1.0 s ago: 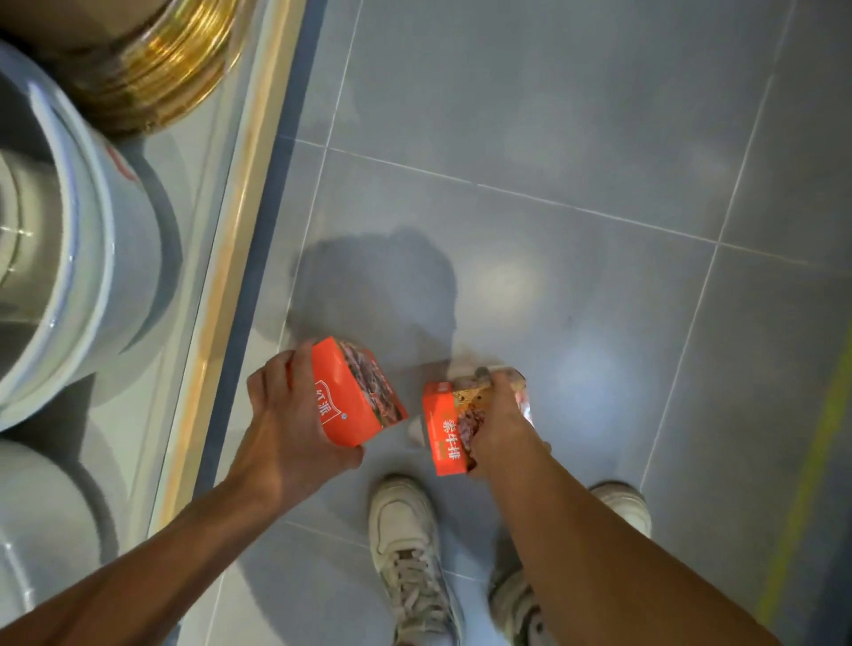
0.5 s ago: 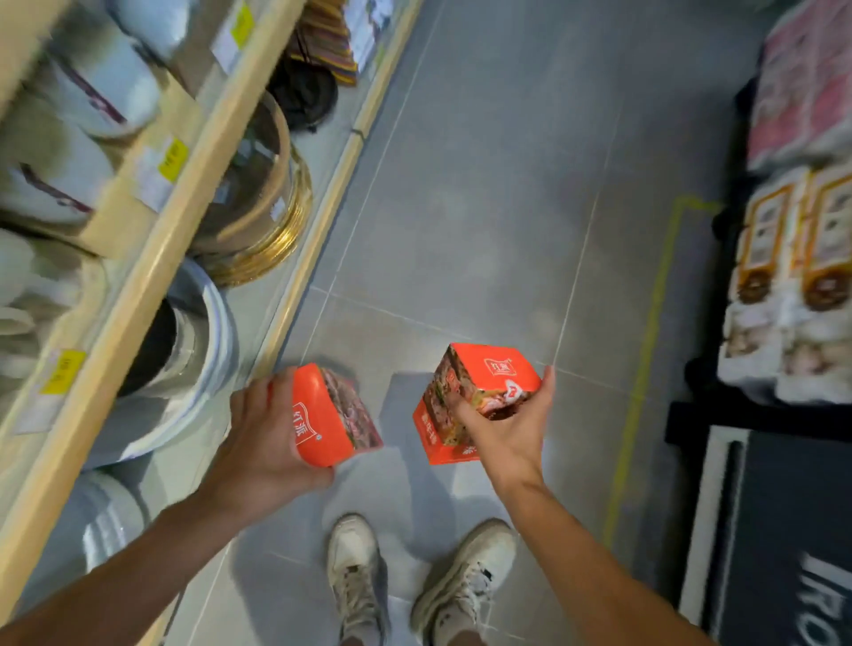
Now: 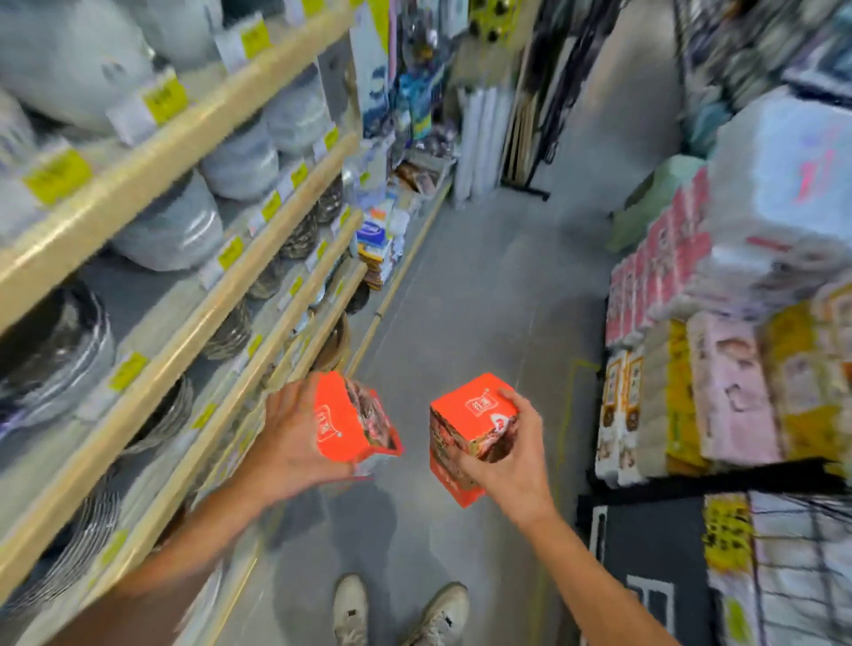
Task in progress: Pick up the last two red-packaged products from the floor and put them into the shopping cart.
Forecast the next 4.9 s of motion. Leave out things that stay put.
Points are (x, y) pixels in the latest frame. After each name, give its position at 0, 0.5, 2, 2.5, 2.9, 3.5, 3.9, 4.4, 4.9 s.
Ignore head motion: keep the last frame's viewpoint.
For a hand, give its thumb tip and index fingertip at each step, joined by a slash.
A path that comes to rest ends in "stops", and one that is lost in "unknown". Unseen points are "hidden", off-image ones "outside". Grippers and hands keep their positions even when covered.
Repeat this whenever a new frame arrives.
red product box: (353, 421) (294, 547) hidden hidden hidden hidden hidden hidden hidden
red product box: (473, 433) (525, 513) hidden hidden hidden hidden hidden hidden hidden
left hand: (372, 473)/(332, 382) outside/(238, 444) unknown
right hand: (455, 459)/(496, 392) (481, 580)/(547, 413) unknown

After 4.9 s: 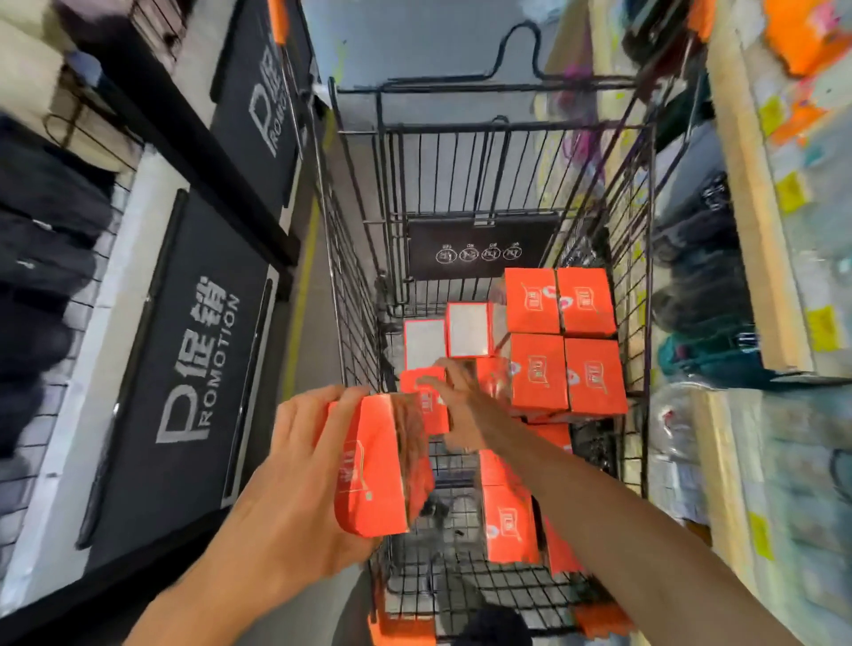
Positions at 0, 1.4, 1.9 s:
red product box: (383, 464) (449, 467) (463, 462)
red product box: (425, 401) (453, 399) (453, 399)
left hand: (380, 548)/(369, 393) (448, 524)/(447, 415) (459, 493)/(458, 411)
right hand: (448, 439)/(421, 382) (496, 491)/(502, 441) (505, 494)/(507, 448)

